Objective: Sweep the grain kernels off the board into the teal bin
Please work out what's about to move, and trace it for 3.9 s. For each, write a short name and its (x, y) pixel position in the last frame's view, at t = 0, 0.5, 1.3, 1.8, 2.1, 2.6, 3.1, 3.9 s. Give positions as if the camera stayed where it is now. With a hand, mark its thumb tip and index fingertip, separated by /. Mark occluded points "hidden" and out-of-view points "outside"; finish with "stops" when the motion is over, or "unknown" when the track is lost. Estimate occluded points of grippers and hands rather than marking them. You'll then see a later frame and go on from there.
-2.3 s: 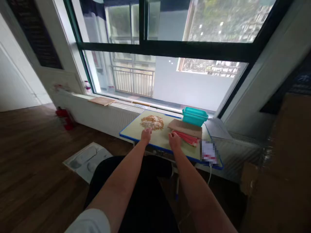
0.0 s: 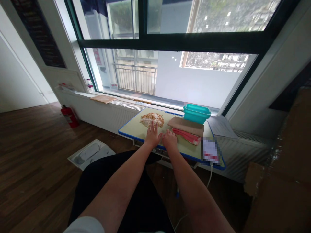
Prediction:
teal plastic bin: (197, 111) (197, 109) (196, 110) (198, 108) (196, 107) (198, 104) (199, 100) (169, 99)
left hand: (161, 132)/(157, 123) (161, 135)/(160, 127) (161, 137)/(159, 131) (162, 138)/(158, 131) (162, 138)/(160, 132) (162, 137)/(160, 132) (157, 135)/(161, 132) (148, 125)/(148, 123)
right hand: (164, 134)/(167, 130) (191, 114)/(191, 109) (196, 112)/(195, 112) (197, 110)/(197, 109) (195, 109)/(194, 110) (197, 107)/(196, 107) (199, 104)/(198, 104) (174, 108)/(171, 107)

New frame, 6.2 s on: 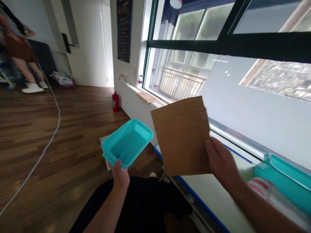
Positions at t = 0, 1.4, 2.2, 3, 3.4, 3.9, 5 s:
teal plastic bin: (128, 143) (119, 174) (141, 156) (141, 157) (145, 160) stops
brown cardboard sheet: (182, 137) (155, 154) hidden (221, 151) (216, 150) (218, 150) (276, 191)
left hand: (121, 156)/(115, 149) (110, 156)/(117, 153) (125, 155)/(133, 156) (132, 156)/(134, 156) (135, 156)/(138, 156) stops
right hand: (208, 140)/(202, 145) (166, 145)/(168, 152) unknown

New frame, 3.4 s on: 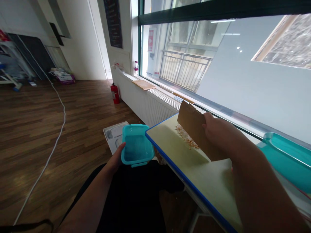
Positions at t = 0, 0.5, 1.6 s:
brown cardboard sheet: (198, 129) (199, 128) (252, 162)
right hand: (203, 125)/(204, 123) (203, 125)/(205, 123) (277, 151)/(281, 129)

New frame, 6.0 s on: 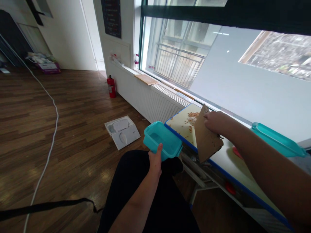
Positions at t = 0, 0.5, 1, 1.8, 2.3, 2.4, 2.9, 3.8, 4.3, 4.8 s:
teal plastic bin: (162, 140) (162, 139) (167, 133) (166, 130) (163, 131) (162, 130) (163, 131) (163, 131) (164, 132) (165, 134)
brown cardboard sheet: (206, 136) (239, 97) (217, 97) (194, 101) (185, 106) (183, 108) (183, 109) (187, 113) (185, 115) (184, 117)
pile of grain kernels: (192, 120) (200, 124) stops
left hand: (161, 143)/(157, 146) (159, 138)/(158, 142) (161, 135)/(157, 133) (164, 129)/(157, 127) (160, 129)/(157, 128) (158, 129)/(156, 129) (156, 131)/(157, 132) (155, 132)/(158, 133) (154, 133)/(157, 133) (153, 134)/(157, 135)
right hand: (206, 122)/(203, 124) (253, 95)/(258, 77) (231, 98)/(223, 94) (207, 102)/(202, 99) (195, 103)/(189, 103) (194, 104)/(189, 104) (193, 108)/(188, 108) (197, 113)/(192, 112) (196, 116)/(190, 114) (195, 119)/(189, 117)

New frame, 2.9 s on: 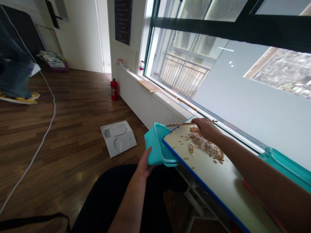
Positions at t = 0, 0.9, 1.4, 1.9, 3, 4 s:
teal plastic bin: (159, 146) (160, 147) (160, 147) (161, 149) stops
brown cardboard sheet: (185, 124) (189, 129) (187, 131) (185, 134) (188, 134) (228, 162)
right hand: (196, 124)/(190, 123) (201, 131)/(194, 129) (199, 134)/(193, 131) (198, 138)/(191, 134) (204, 138)/(196, 134) (232, 149)/(230, 145)

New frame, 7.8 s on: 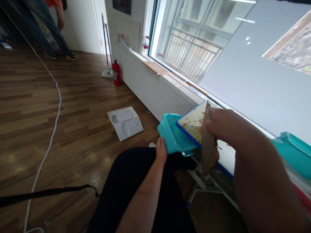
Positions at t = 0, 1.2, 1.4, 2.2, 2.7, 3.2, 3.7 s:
brown cardboard sheet: hidden (198, 139) (198, 139) (206, 136) (189, 87) (190, 108) (185, 115)
pile of grain kernels: hidden (186, 125) (186, 125) (210, 127) stops

